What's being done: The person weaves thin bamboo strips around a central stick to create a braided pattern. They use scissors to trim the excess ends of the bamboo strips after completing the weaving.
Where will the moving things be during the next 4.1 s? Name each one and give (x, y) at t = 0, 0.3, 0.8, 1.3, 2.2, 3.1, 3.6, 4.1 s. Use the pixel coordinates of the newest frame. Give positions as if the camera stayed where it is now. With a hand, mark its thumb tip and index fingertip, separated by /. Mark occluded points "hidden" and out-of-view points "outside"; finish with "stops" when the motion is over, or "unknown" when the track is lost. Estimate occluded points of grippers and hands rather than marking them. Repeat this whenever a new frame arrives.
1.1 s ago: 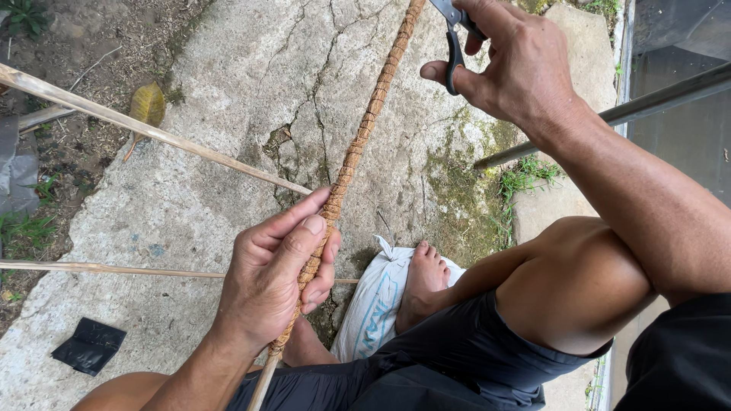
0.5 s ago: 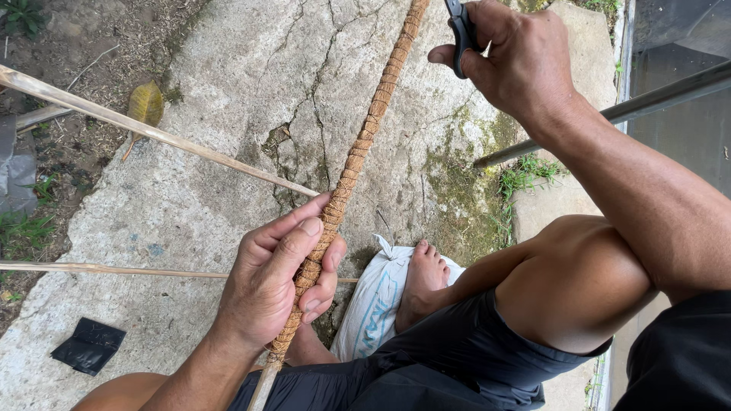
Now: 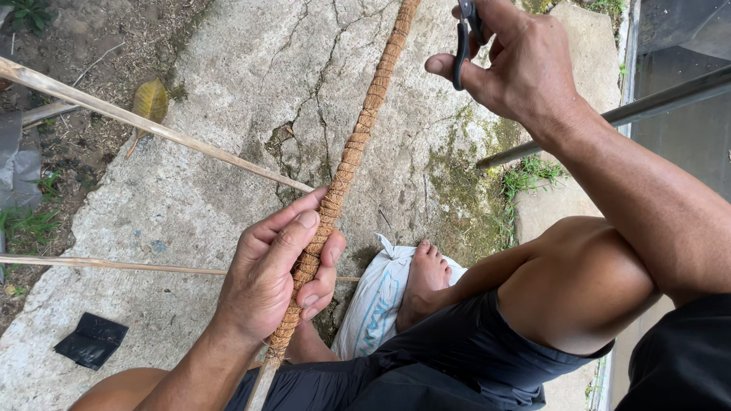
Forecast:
fiber-wrapped bamboo stick: (347, 167) (355, 168) (362, 157) (399, 132) (322, 116) (295, 110) (284, 115) (268, 127)
black-handled scissors: (466, 21) (453, 21) (455, 18) outside (393, 12) (343, 16) (334, 13) outside
left hand: (305, 223)/(331, 185) (305, 225)/(338, 190) (309, 224)/(350, 199) (344, 234)/(365, 202) (321, 156)/(344, 118) (305, 168)/(312, 123) (299, 174)/(301, 129) (258, 182)/(300, 137)
right hand: (438, 70)/(470, 34) (429, 77)/(463, 31) (424, 69)/(460, 20) outside (359, 85)/outside (338, 81)/outside (334, 53)/(344, 1) (313, 82)/outside

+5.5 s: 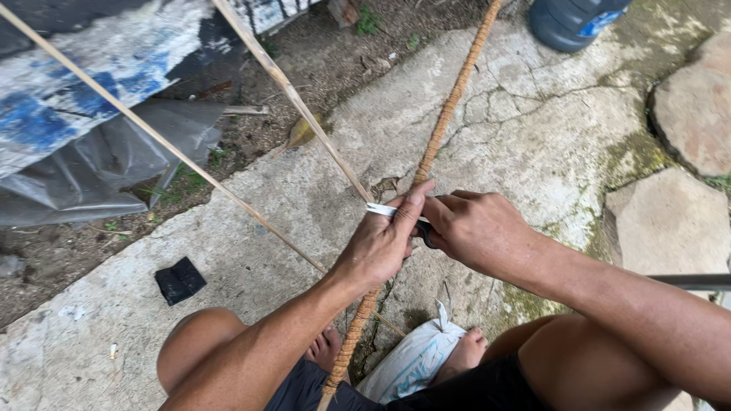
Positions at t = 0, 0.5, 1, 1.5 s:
fiber-wrapped bamboo stick: (424, 171) (429, 156) (479, 203) (483, 154)
black-handled scissors: (413, 221) (474, 138) outside outside
left hand: (416, 197)/(434, 184) (416, 206)/(417, 176) (448, 269)/(449, 239) (472, 223)/(476, 222)
right hand: (430, 235)/(431, 211) (473, 173)/(474, 137) outside outside

